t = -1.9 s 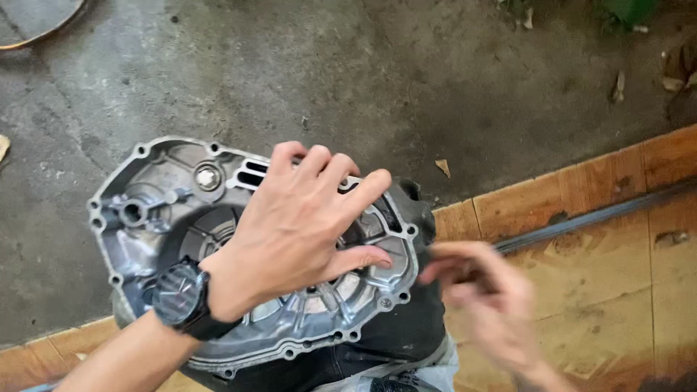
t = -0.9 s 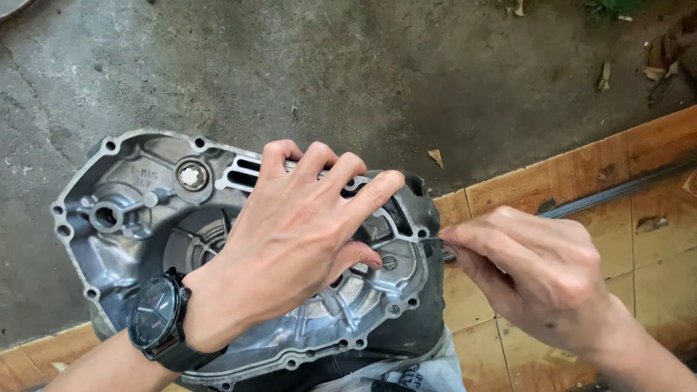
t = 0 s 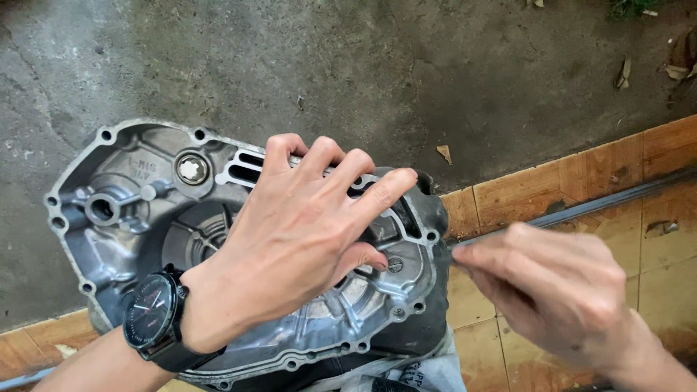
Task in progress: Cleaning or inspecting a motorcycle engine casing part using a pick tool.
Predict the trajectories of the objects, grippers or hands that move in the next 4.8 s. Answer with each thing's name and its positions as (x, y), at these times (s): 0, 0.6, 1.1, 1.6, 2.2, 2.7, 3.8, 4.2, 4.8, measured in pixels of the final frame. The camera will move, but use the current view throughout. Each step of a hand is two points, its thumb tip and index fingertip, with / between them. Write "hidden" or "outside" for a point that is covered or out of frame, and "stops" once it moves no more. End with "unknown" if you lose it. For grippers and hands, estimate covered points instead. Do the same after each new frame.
silver engine casing cover: (237, 252) (240, 255) (240, 256) (241, 258) (237, 256) (239, 259) (240, 259) (242, 257) (243, 270)
thin metal pick tool: (448, 254) (444, 250) (444, 249) (445, 252) (448, 275) (450, 272) (452, 266) (454, 264) (435, 289)
left hand: (384, 267)/(409, 171) (381, 271)/(412, 175) (384, 271)/(411, 173) (381, 270)/(411, 174) (383, 267)/(412, 168) (381, 267)/(413, 164) (386, 257)/(414, 156) (387, 253)/(416, 152) (383, 260)/(412, 163)
right hand: (468, 260)/(468, 247) (465, 252)/(464, 241) (464, 258)/(468, 246) (466, 259)/(470, 247) (464, 276)/(466, 262) (468, 273)/(469, 262) (464, 273)/(466, 260) (462, 280)/(460, 271) (453, 292)/(456, 281)

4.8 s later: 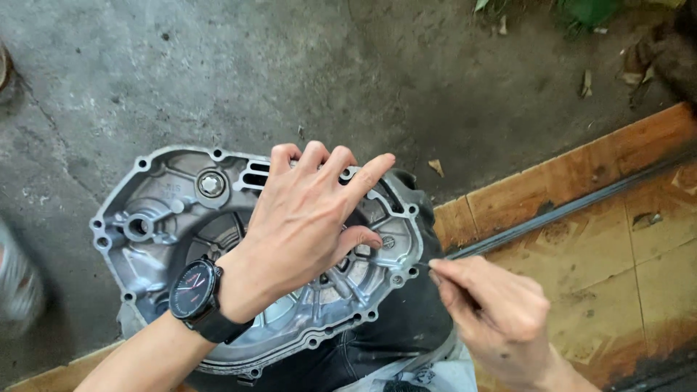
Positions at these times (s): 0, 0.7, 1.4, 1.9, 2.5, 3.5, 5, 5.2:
thin metal pick tool: (426, 265) (433, 254) (434, 260) (458, 273) (428, 224) (428, 227) (423, 222) hidden
right hand: (441, 266)/(442, 255) (443, 261)/(445, 248) (442, 263)/(443, 252) (459, 287)/(458, 271) (443, 222)/(444, 211) (458, 228)/(443, 215) stops

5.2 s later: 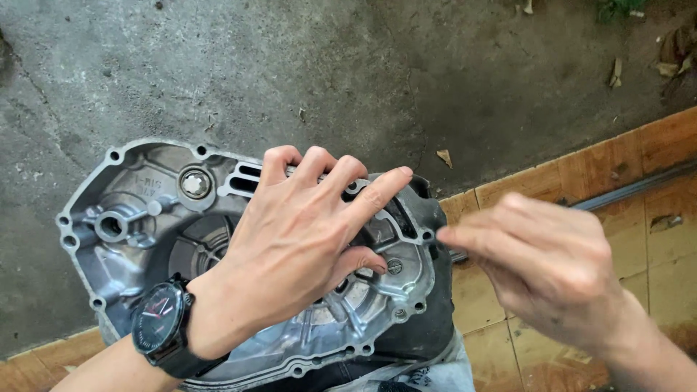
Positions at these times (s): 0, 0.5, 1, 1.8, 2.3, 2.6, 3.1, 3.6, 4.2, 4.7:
thin metal pick tool: hidden hidden hidden (439, 259) (440, 259) (440, 269) (440, 271) (439, 273) (442, 270) (443, 278)
left hand: (380, 268)/(406, 167) (379, 267)/(403, 169) (379, 267)/(402, 165) (381, 268)/(403, 166) (382, 270)/(402, 166) (382, 266)/(403, 164) (381, 260)/(400, 159) (384, 257)/(400, 157) stops
right hand: (475, 248)/(456, 233) (469, 253)/(455, 239) (471, 261)/(457, 246) (477, 259)/(457, 245) (474, 256)/(455, 242) (472, 265)/(454, 255) (455, 276)/(454, 264) (451, 283)/(452, 272) (457, 272)/(458, 262) (456, 281)/(455, 273)

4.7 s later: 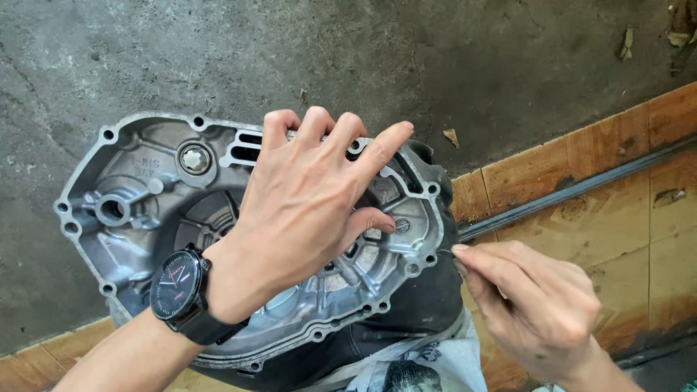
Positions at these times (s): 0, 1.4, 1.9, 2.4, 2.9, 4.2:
silver engine casing cover: (247, 240) (248, 241) (249, 240) (253, 243) (255, 244) (266, 252)
thin metal pick tool: (450, 250) (447, 251) (447, 247) hidden hidden (461, 217)
left hand: (390, 229)/(408, 120) (391, 227)/(409, 122) (391, 229)/(411, 120) (391, 231)/(412, 121) (390, 232)/(408, 125) (390, 275)/(400, 174)
right hand: (463, 254)/(462, 245) (459, 263)/(458, 251) (463, 258)/(457, 245) (464, 266)/(456, 254) (442, 307)/(430, 294) (480, 217)/(481, 199)

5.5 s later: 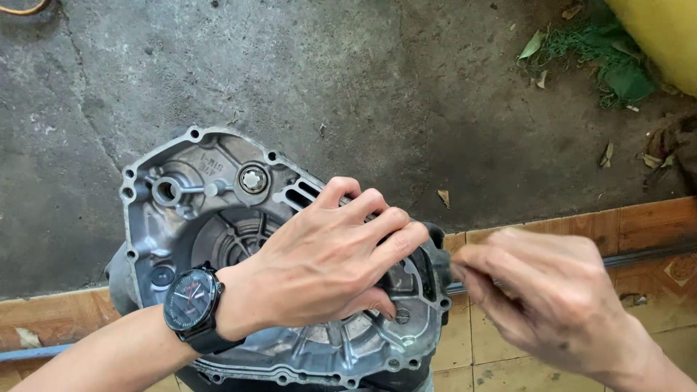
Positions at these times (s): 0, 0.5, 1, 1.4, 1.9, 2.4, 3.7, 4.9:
thin metal pick tool: (446, 262) (450, 260) (452, 263) (451, 266) (452, 274) (453, 281) (456, 292) hidden
right hand: (459, 269)/(465, 255) (464, 266)/(469, 255) (466, 269)/(473, 257) (466, 269)/(473, 256) (469, 276)/(475, 267) (470, 283)/(475, 271) (469, 302)/(475, 287) (499, 317)/(464, 280)

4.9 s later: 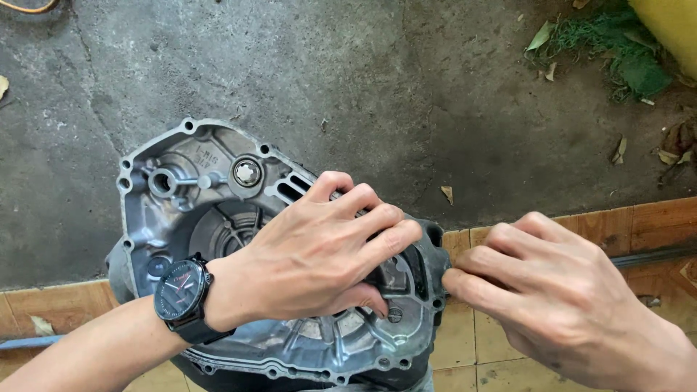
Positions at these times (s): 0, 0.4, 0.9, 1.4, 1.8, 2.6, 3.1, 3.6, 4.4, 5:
silver engine casing cover: (268, 266) (269, 263) (269, 262) (272, 265) (270, 261) (269, 255) (268, 256) (276, 258) (280, 262) (319, 262)
thin metal pick tool: hidden hidden hidden hidden (451, 295) (447, 305) (446, 310) hidden hidden hidden
left hand: (378, 321)/(417, 230) (378, 317)/(418, 229) (379, 317)/(418, 228) (385, 311)/(415, 221) (380, 306)/(412, 220) (383, 306)/(414, 214) (383, 304)/(416, 214) (385, 304)/(418, 213) (385, 307)/(415, 214) (217, 189)/(134, 118)
right hand: (495, 318)/(458, 278) (491, 314)/(456, 275) (496, 319)/(460, 274) (498, 315)/(492, 292) (467, 300)/(471, 291) (462, 310)/(466, 297) (461, 313)/(465, 303) (469, 324)/(471, 315) (478, 308)/(485, 277) (433, 274)/(441, 236)

